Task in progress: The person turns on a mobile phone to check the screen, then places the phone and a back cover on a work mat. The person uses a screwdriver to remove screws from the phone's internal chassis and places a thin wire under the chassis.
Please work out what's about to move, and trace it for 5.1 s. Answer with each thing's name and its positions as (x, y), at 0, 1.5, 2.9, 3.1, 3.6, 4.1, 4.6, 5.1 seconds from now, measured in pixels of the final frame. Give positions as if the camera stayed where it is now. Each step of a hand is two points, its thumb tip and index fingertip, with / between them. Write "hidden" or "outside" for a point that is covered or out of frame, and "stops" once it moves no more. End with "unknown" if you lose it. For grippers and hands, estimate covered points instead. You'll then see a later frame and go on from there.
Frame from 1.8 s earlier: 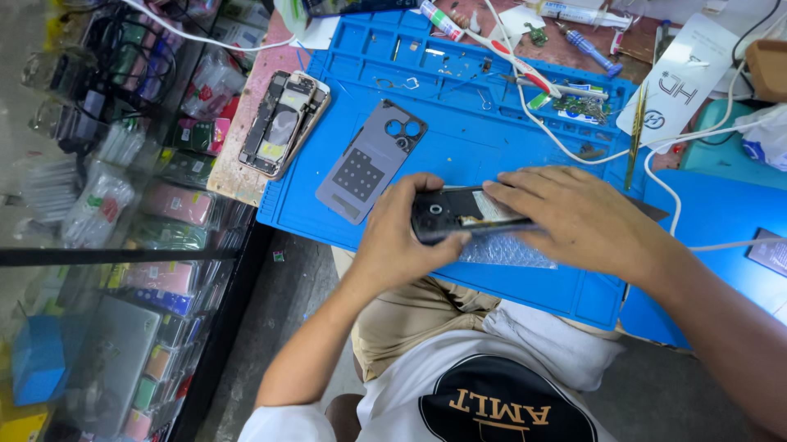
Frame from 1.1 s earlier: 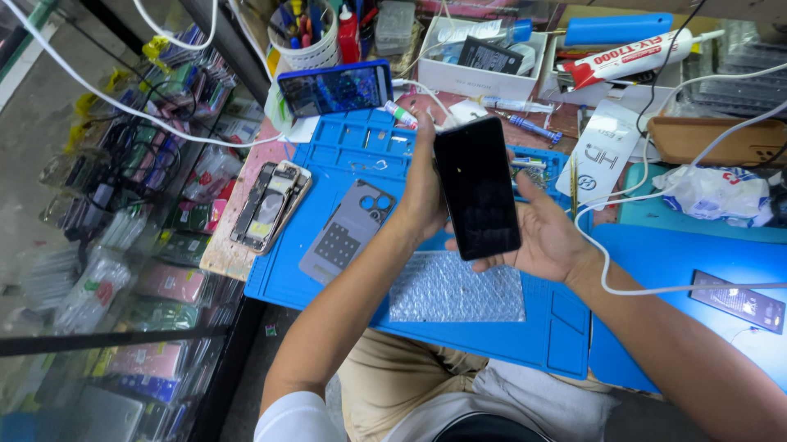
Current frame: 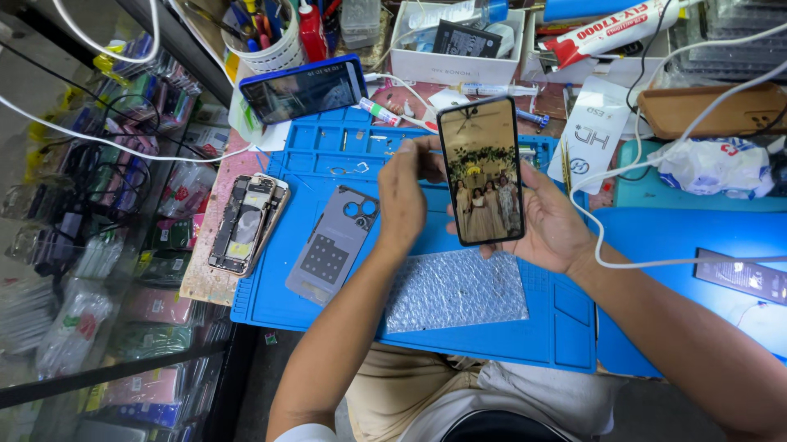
black smartphone with open back: (482, 172) (488, 169) (475, 171) (481, 179) (475, 180) (460, 170) (468, 177) (448, 204)
left hand: (406, 142)/(443, 144) (442, 150)/(482, 165) (426, 147)/(470, 144) (434, 151)/(473, 152) (431, 151)/(471, 155) (414, 146)/(459, 148) (420, 152)/(461, 151) (321, 113)/(321, 96)
right hand: (529, 159)/(464, 174) (532, 160)/(470, 172) (486, 216)/(537, 126) (512, 182)/(520, 146) (514, 185)/(511, 153) (479, 234)/(500, 152) (478, 226)/(503, 157) (490, 217)/(496, 205)

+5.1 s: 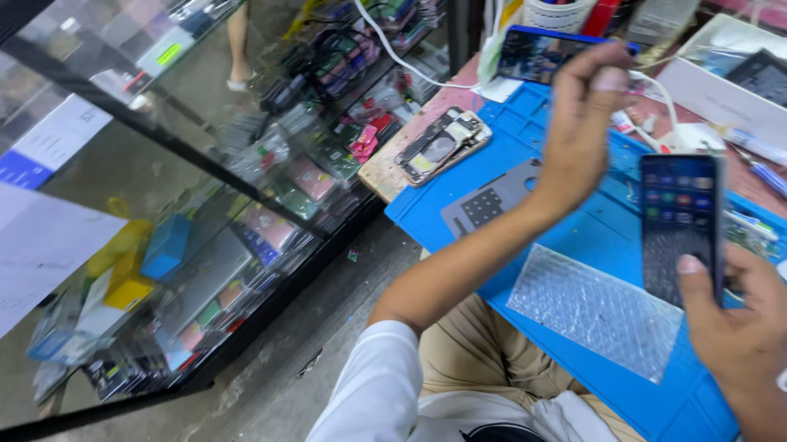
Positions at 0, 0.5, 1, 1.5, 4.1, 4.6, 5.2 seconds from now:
black smartphone with open back: (681, 228) (625, 272) (611, 277) stops
grey phone back cover: (498, 203) (498, 203) (498, 203) (498, 203) (510, 200) (514, 186) (513, 181)
blue electric screwdriver tool: hidden hidden hidden hidden hidden outside (720, 208)
left hand: (614, 80)/(617, 65) (482, 337)/(484, 318) (464, 334)/(461, 300) (475, 271)/(477, 243) (498, 184)/(511, 175) (504, 191)/(506, 165) (503, 185)/(508, 155)
right hand: (700, 269)/(715, 262) (640, 305)/(638, 281) (561, 408)/(561, 381) outside unknown

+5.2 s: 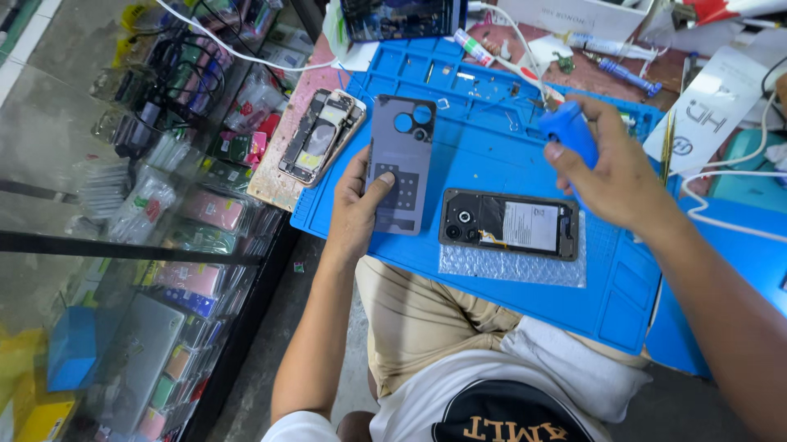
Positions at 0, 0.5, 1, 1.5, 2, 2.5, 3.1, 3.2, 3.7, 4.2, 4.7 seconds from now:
grey phone back cover: (400, 165) (496, 123) (499, 126) (496, 117) (495, 105) (478, 108) (484, 104) (501, 107) (541, 97) (547, 80) (544, 80)
blue electric screwdriver tool: (573, 140) (571, 157) (570, 147) (559, 154) (558, 157) (591, 148) (575, 168) (571, 171) (606, 145) (585, 151) (580, 154)
left hand: (389, 174)/(384, 141) (473, 131)/(479, 97) (480, 130)/(488, 95) (477, 123)/(487, 88) (470, 132)/(482, 91) (461, 108)/(467, 79) (471, 125)/(480, 105) (485, 127)/(495, 104) (479, 86)/(529, 100) (465, 79)/(490, 110) (465, 78)/(521, 86)
right hand: (551, 152)/(567, 111) (547, 170)/(569, 123) (548, 161)/(569, 118) (538, 166)/(558, 124) (539, 170)/(560, 129) (569, 156)/(591, 119) (568, 165)/(569, 125) (570, 166)/(562, 133) (577, 163)/(601, 120) (560, 163)/(586, 116) (556, 166)/(581, 122)

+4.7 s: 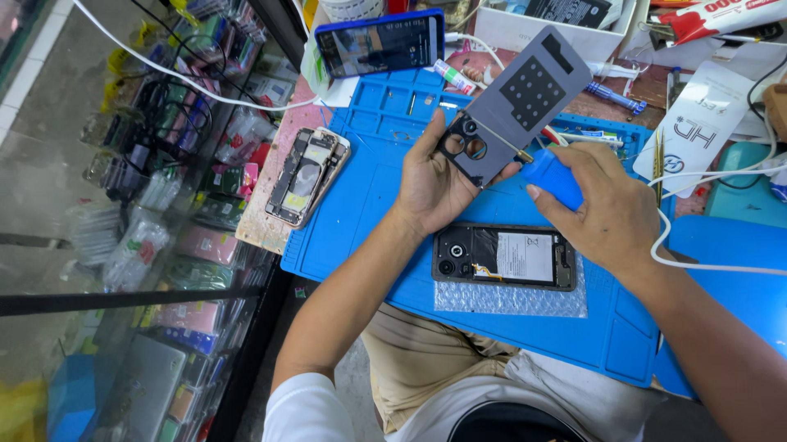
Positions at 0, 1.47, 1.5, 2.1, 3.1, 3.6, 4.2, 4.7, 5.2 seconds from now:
grey phone back cover: (514, 107) (505, 102) (507, 99) (491, 135) (488, 127) (475, 134) (421, 108) (405, 94) (438, 177)
blue electric screwdriver tool: (555, 179) (540, 195) (538, 195) (532, 210) (533, 208) (533, 200) (525, 223) (536, 201) (535, 210)
left hand: (436, 109)/(491, 115) (403, 100)/(506, 106) (404, 100)/(505, 107) (431, 120)/(499, 110) (447, 113)/(482, 121) (446, 109)/(487, 126) (425, 99)/(445, 74) (401, 84)/(403, 64) (406, 152)/(403, 113)
right hand: (532, 191)/(553, 147) (517, 210)/(532, 170) (517, 211)/(531, 172) (514, 226)/(522, 186) (515, 226)/(519, 189) (515, 216)/(524, 173) (505, 240)/(513, 197) (514, 218)/(526, 179) (510, 226)/(521, 180)

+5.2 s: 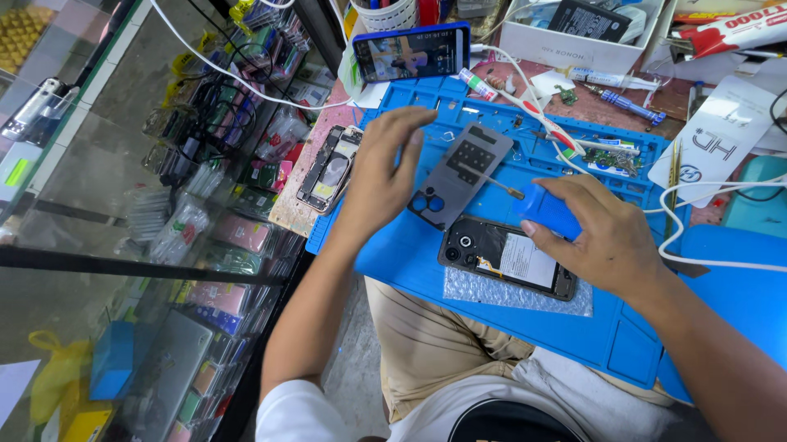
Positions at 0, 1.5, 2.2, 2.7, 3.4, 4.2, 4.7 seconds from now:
grey phone back cover: (460, 176) (460, 176) (460, 176) (460, 176) (460, 176) (401, 108) (383, 143)
blue electric screwdriver tool: (552, 212) (510, 256) (515, 278) (552, 241) (548, 210) (568, 192) (542, 214)
left hand: (429, 151)/(428, 114) (394, 283)/(391, 276) (394, 323)/(384, 322) (330, 314)/(324, 313) (385, 239)/(374, 221) (435, 141)/(441, 131) (412, 168)/(426, 157)
right hand: (526, 227)/(540, 183) (502, 281)/(492, 240) (513, 304)/(493, 263) (535, 267)/(536, 223) (525, 220)/(541, 177) (546, 204)/(568, 156) (524, 226)/(533, 187)

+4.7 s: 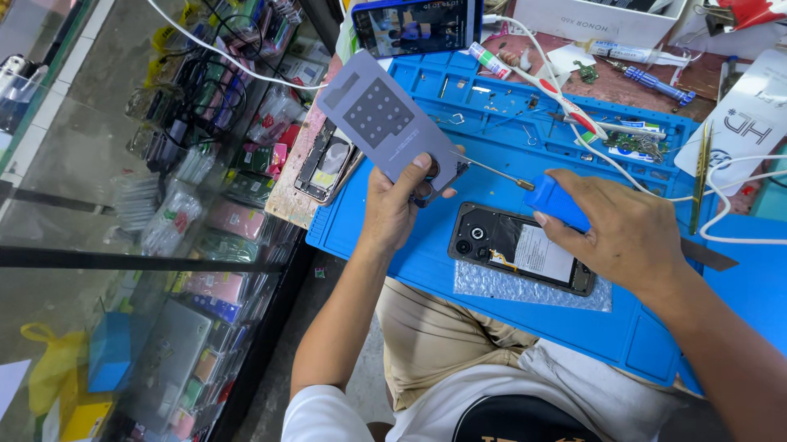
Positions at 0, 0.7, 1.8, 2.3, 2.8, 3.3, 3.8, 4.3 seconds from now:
grey phone back cover: (391, 126) (386, 119) (376, 141) (405, 146) (365, 139) (358, 137) (350, 137) (358, 136)
blue electric screwdriver tool: (561, 204) (549, 218) (547, 215) (547, 217) (550, 207) (540, 213) (550, 209) (552, 209)
left hand: (422, 154)/(437, 141) (414, 158)/(426, 151) (405, 157)/(419, 147) (416, 158)/(425, 152) (398, 155)/(415, 147) (394, 150)/(414, 148) (386, 148)/(401, 141) (394, 150)/(415, 141)
right hand: (541, 216)/(552, 175) (535, 235)/(540, 190) (529, 230)/(542, 189) (530, 232)/(540, 191) (531, 226)/(540, 175) (528, 237)/(529, 180) (532, 232)/(537, 175) (533, 223)/(549, 180)

